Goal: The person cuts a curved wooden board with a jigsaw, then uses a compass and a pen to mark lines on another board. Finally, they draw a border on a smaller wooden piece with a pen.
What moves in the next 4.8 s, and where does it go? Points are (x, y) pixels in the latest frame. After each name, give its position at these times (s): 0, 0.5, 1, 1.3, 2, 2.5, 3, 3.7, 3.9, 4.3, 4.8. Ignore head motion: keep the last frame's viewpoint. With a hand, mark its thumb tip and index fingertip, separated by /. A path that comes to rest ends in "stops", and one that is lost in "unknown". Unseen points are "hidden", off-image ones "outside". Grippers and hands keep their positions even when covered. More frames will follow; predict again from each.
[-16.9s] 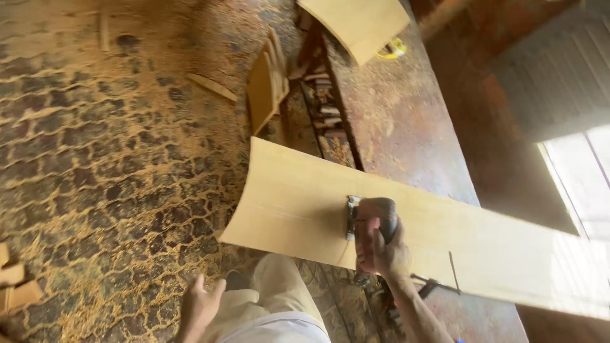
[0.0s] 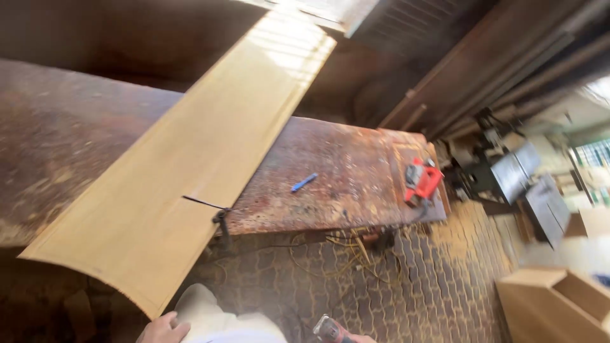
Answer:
red jigsaw: hidden (355, 213) (353, 182) (344, 183) hidden hidden hidden (346, 184) stops
black metal C-clamp: (222, 225) (222, 225) (222, 225) (218, 231) (210, 221) (216, 220) (211, 219) (215, 221) (214, 220) (214, 229) (211, 228)
left hand: (186, 327)/(173, 320) (188, 324)/(179, 335) (224, 290)/(217, 301) (240, 238)/(212, 236) (225, 236)/(221, 232) (218, 243)/(216, 235) (215, 238)/(214, 236) (223, 233)/(219, 226) (219, 235)/(217, 231) stops

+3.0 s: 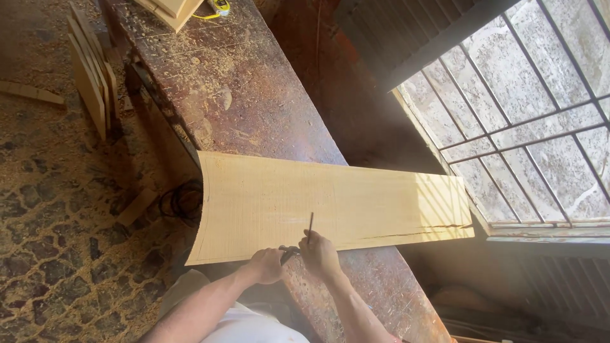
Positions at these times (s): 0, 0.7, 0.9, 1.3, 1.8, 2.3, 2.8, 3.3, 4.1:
black metal C-clamp: (289, 253) (294, 259) (290, 257) (286, 262) (287, 258) (271, 268) (305, 285) (344, 319) (359, 329)
left hand: (280, 269)/(279, 267) (289, 273)/(291, 265) (285, 270)/(285, 266) (283, 273)/(285, 266) (281, 273)/(285, 263) (276, 281)/(272, 280) (310, 301)/(303, 301) (351, 316)/(346, 320) (241, 313)/(226, 314)
right hand: (302, 240)/(308, 234) (302, 287)/(318, 255) (314, 269)/(308, 252) (297, 245)/(313, 226) (300, 257)/(301, 246) (306, 313)/(311, 291) (333, 337)/(337, 320) outside/(335, 334) (355, 320)/(357, 330)

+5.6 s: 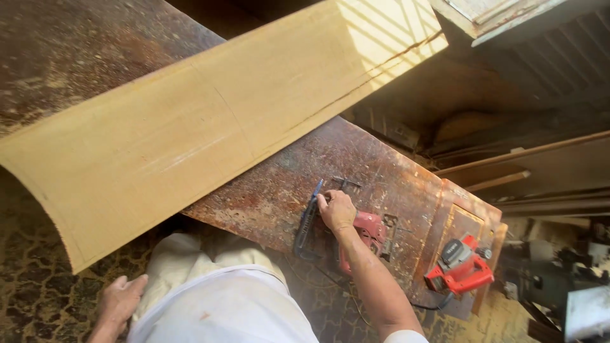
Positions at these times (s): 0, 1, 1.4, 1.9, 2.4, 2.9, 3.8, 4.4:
long curved wooden board: (234, 119) (230, 115) (217, 118) (127, 103) (94, 75) (103, 55) stops
blue pen: (315, 193) (249, 217) (237, 241) (230, 195) (222, 145) (194, 103) (178, 103) (176, 106)
left hand: (144, 276)/(125, 280) (99, 243)/(115, 237) (86, 240)/(98, 233) outside outside (1, 70)/outside (7, 94)/outside (9, 98)/outside
right hand: (318, 197)/(325, 195) (233, 235)/(232, 230) (223, 242)/(222, 226) (244, 219)/(243, 215) (196, 135)/(192, 128) (166, 85)/(160, 74) (148, 81)/(143, 74) (147, 83)/(142, 77)

